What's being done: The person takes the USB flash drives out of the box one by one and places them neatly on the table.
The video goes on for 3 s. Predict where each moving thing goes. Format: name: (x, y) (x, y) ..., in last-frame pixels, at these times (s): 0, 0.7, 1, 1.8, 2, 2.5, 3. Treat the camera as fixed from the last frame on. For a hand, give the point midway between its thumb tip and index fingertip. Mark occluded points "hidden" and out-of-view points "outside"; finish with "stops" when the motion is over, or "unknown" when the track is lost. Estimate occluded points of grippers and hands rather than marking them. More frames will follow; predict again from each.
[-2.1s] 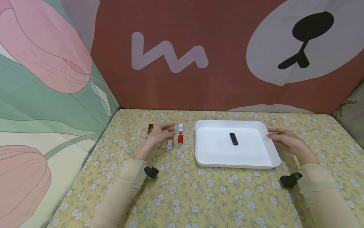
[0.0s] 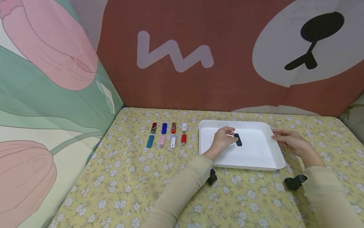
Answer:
left hand: (238, 135) (241, 136) (240, 138) (240, 139) (241, 139) (241, 139) (243, 141)

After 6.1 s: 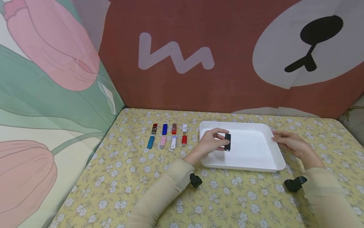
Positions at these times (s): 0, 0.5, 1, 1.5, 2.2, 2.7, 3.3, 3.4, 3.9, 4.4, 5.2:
black USB flash drive: (227, 142) (218, 142) (207, 141) (193, 143) (182, 148) (183, 152) (183, 154) stops
left hand: (231, 138) (221, 138) (210, 136) (195, 139) (184, 145) (185, 148) (185, 151) stops

